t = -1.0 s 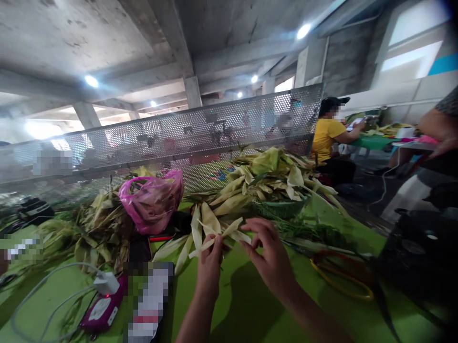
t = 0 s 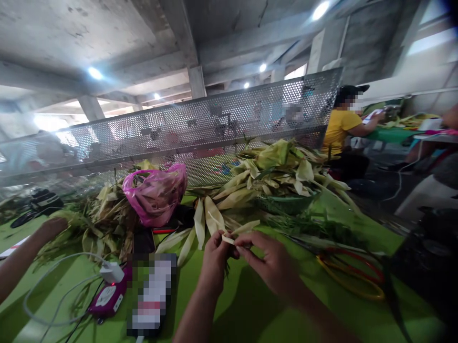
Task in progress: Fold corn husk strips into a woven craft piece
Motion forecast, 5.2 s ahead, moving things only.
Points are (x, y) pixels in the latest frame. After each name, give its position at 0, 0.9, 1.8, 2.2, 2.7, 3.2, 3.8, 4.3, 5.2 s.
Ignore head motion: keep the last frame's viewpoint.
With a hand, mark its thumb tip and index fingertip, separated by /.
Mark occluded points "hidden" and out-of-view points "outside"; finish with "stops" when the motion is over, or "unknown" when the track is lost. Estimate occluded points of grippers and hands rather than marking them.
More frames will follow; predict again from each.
woven corn husk piece: (230, 240) (229, 241) (231, 238) (231, 238) (236, 240) (239, 239) (235, 249) (238, 247) (237, 246)
left hand: (234, 236)/(233, 238) (231, 236)/(231, 240) (233, 234)/(231, 240) (233, 234)/(231, 242) (242, 249)/(243, 255) (247, 247)/(251, 252) (240, 252)/(235, 249) (235, 250)/(235, 246) (243, 252)/(239, 250)
right hand: (239, 246)/(235, 244) (236, 248)/(229, 247) (238, 240)/(243, 243) (238, 235)/(238, 236) (237, 242)/(238, 243) (240, 239)/(240, 238) (239, 247)/(237, 250) (245, 244)/(244, 247) (245, 246)/(234, 245)

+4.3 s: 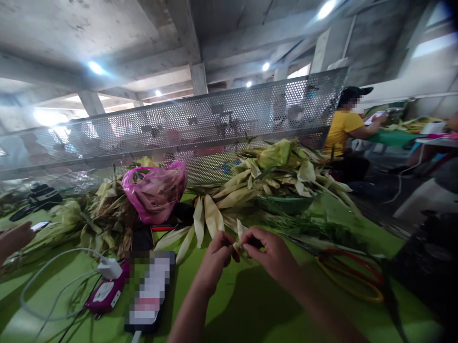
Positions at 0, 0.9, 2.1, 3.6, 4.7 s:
woven corn husk piece: (238, 247) (237, 245) (231, 234) (239, 245) (233, 243)
left hand: (235, 249)/(234, 245) (243, 251)/(239, 249) (235, 238)/(230, 236) (239, 237)/(243, 250) (230, 233)/(241, 243)
right hand: (245, 244)/(243, 247) (244, 246)/(233, 244) (241, 243)/(235, 240) (246, 230)/(245, 235) (244, 231)/(245, 238)

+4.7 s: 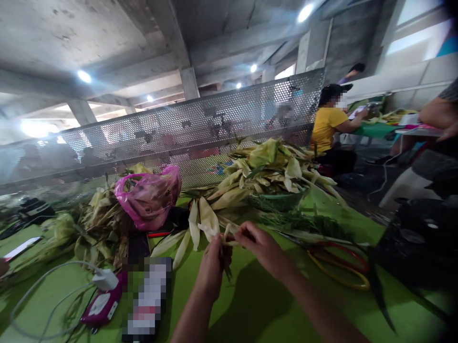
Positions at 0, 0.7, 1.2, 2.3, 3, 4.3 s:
woven corn husk piece: (225, 243) (222, 237) (224, 238) (233, 242) (226, 238) (239, 237)
left hand: (222, 233)/(234, 242) (218, 231)/(225, 233) (222, 231)/(230, 229) (236, 242)/(235, 252) (228, 235)/(230, 239) (240, 241)/(241, 244)
right hand: (235, 230)/(238, 237) (240, 227)/(243, 227) (228, 244)/(230, 248) (239, 226)/(247, 241) (235, 235)/(232, 232) (241, 225)/(243, 228)

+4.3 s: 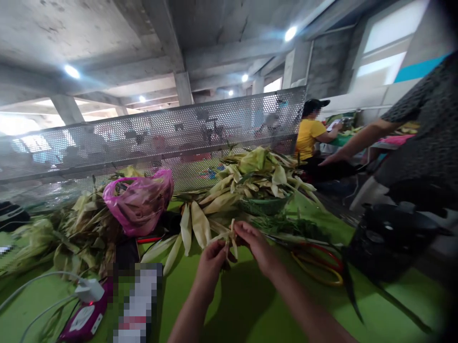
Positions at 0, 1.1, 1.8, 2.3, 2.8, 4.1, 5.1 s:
woven corn husk piece: (230, 241) (234, 241) (250, 238) (257, 235) (247, 230) (237, 236) (226, 233)
left hand: (231, 245)/(232, 248) (242, 247)/(242, 251) (264, 248)/(258, 248) (271, 245)/(265, 244) (259, 237)/(255, 235) (239, 240)/(241, 243) (225, 231)/(229, 241)
right hand: (233, 230)/(234, 232) (237, 232)/(239, 241) (248, 224)/(253, 239) unknown

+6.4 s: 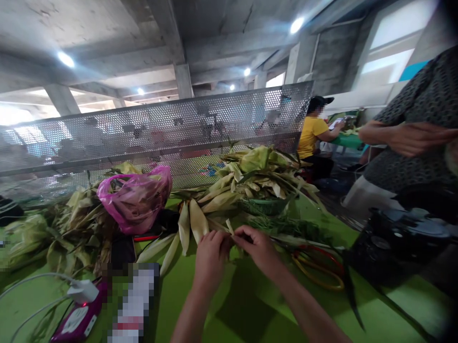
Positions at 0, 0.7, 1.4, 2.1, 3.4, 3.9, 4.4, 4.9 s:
left hand: (230, 239)/(234, 240) (232, 241)/(235, 241) (234, 239)/(238, 241) (227, 233)/(228, 237) (235, 243)/(231, 238) (232, 261)/(236, 258) (242, 241)/(235, 240) (227, 236)/(225, 240)
right hand: (232, 238)/(233, 242) (233, 234)/(236, 238) (239, 229)/(240, 231) (230, 238)/(235, 247) (232, 241)/(234, 243) (238, 235)/(241, 240) (242, 229)/(245, 235) (242, 229)/(245, 235)

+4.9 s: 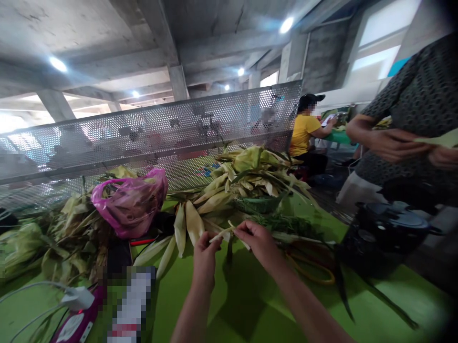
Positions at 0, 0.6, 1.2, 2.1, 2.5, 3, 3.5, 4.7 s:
woven corn husk piece: (228, 233) (229, 233) (226, 235) (224, 242) (222, 241) (218, 239) (222, 238) (215, 235)
left hand: (220, 236)/(219, 240) (225, 232)/(228, 229) (228, 234)/(228, 239) (227, 241)/(224, 245) (224, 240)/(222, 241) (218, 235)/(217, 239) (226, 238)/(227, 238) (215, 233)/(216, 230)
right hand: (235, 228)/(238, 234) (231, 235)/(232, 237) (230, 236)/(232, 235) (230, 237)/(234, 238) (228, 238)/(228, 237) (228, 245)/(221, 243) (226, 238)/(225, 241) (228, 231)/(226, 227)

